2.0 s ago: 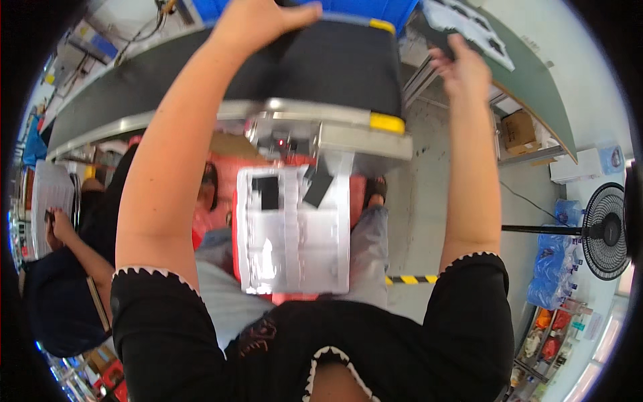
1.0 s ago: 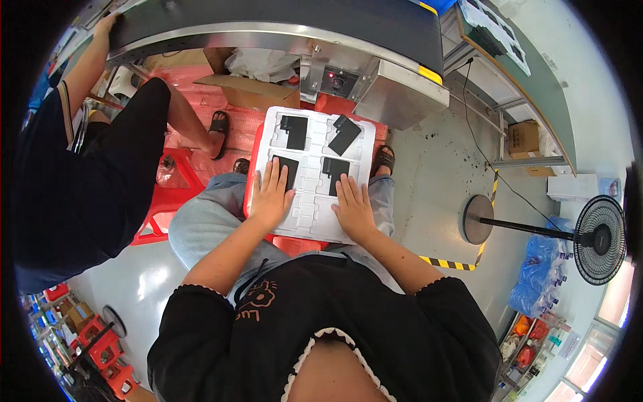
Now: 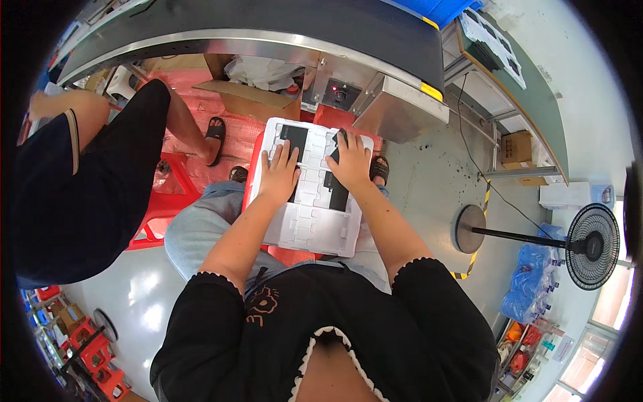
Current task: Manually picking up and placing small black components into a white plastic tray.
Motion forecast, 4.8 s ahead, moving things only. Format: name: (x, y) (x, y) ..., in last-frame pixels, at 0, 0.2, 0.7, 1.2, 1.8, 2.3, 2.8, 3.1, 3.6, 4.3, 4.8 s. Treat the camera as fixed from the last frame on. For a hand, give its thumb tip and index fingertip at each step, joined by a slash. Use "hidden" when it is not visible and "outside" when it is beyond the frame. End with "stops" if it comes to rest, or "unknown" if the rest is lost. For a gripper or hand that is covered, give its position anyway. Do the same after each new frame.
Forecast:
flat black component: hidden hidden hidden hidden (150, 2) (150, 2) outside outside (259, 24) (315, 164) (273, 220)
flat black component: hidden hidden hidden hidden outside outside outside outside (336, 91) (324, 231) (323, 227)
left hand: (298, 169)/(296, 149) (295, 173)/(294, 151) (251, 192)/(244, 185) (250, 193)/(248, 188) (255, 208)/(244, 192) (213, 86)/(210, 68) outside outside (277, 116)/(293, 110) (323, 130)/(311, 127) (277, 207)/(271, 200)
right hand: (332, 157)/(342, 135) (334, 167)/(340, 145) (347, 202)/(366, 192) (343, 200)/(354, 184) (309, 171)/(317, 149) outside outside outside outside (330, 230)/(327, 219) (330, 225)/(326, 209)

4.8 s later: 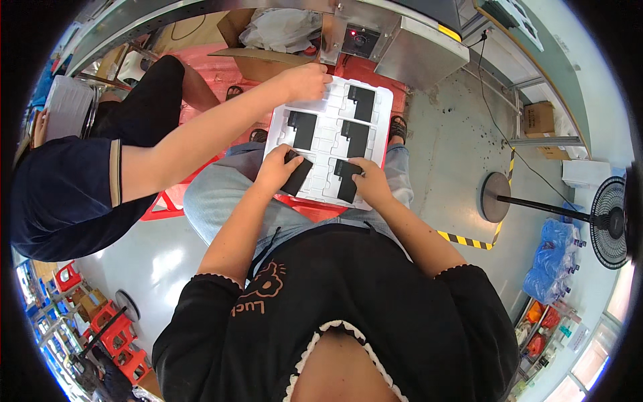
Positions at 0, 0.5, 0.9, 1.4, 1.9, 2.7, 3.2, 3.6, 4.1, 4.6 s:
flat black component: (295, 174) (300, 173) (299, 173) (298, 174) (290, 187) (296, 180) (303, 176) (294, 175) (300, 182) (297, 170)
flat black component: (348, 180) (348, 179) (347, 179) (343, 183) (356, 207) (342, 190) (346, 184) (345, 182) (342, 190) (343, 183)
left hand: (300, 159)/(293, 153) (297, 168)/(290, 147) (295, 166)/(290, 146) (295, 167)/(287, 148) (289, 183)/(287, 170) (293, 193)/(293, 191) (296, 187)/(303, 192) (284, 178)/(282, 185) (296, 188)/(289, 167) (289, 182)/(279, 156)
right hand: (355, 177)/(350, 160) (356, 176)/(357, 166) (354, 170)/(357, 167) (348, 172)/(358, 172) (367, 194)/(364, 187) (354, 196)/(357, 194) (353, 195)/(354, 190) (354, 194)/(354, 186) (350, 200)/(353, 194) (352, 194)/(354, 192)

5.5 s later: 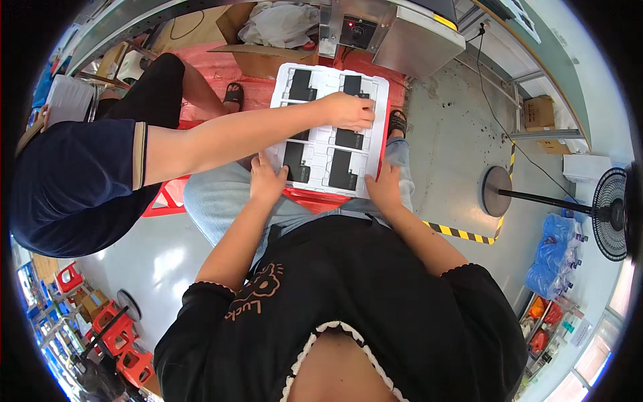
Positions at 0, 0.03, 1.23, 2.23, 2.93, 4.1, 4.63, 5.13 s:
white plastic tray: (325, 132) (325, 131) (316, 124) (344, 135) (322, 131) (326, 136) stops
left hand: (285, 169)/(257, 146) (285, 169)/(257, 146) (318, 164)/(300, 138) (286, 156)/(280, 150) (328, 135)/(321, 107) (292, 144)/(274, 132) (282, 152)/(265, 142) (281, 151)/(262, 144)
right hand: (370, 174)/(383, 158) (369, 175)/(383, 159) (346, 152)/(347, 125) (413, 138)/(411, 128) (364, 121)/(369, 100) (363, 141)/(371, 121) (369, 153)/(381, 156) (369, 156)/(382, 159)

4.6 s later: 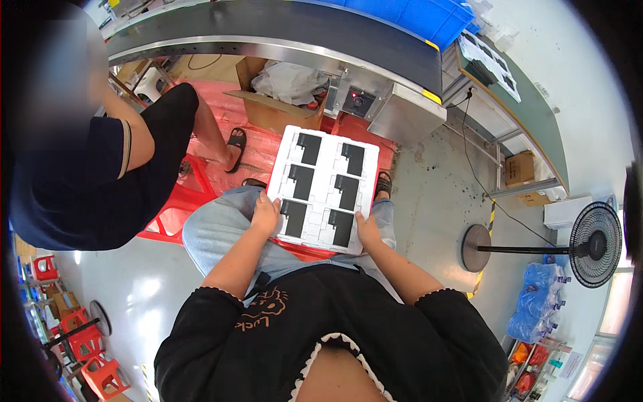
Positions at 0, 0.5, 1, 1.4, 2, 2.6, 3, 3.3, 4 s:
white plastic tray: (321, 190) (322, 190) (323, 190) (320, 190) (321, 192) (357, 190) hidden hidden hidden
white plastic tray: hidden (159, 23) (159, 23) (190, 21) (232, 74) (291, 201) (326, 194) stops
left hand: (278, 202)/(263, 191) (278, 201)/(261, 192) (207, 103)/(215, 109) (182, 52)/(187, 54) (199, 157)/(199, 144) (225, 223)/(230, 209) (260, 208)/(258, 192) (262, 210)/(260, 196) (268, 212)/(257, 194)
right hand: (357, 212)/(368, 215) (357, 215)/(368, 218) (359, 220)/(369, 216) (358, 221)/(370, 217) (359, 217)/(372, 212) (340, 207)/(338, 210) (355, 216)/(367, 214) (354, 218)/(369, 210) (360, 214)/(360, 216)

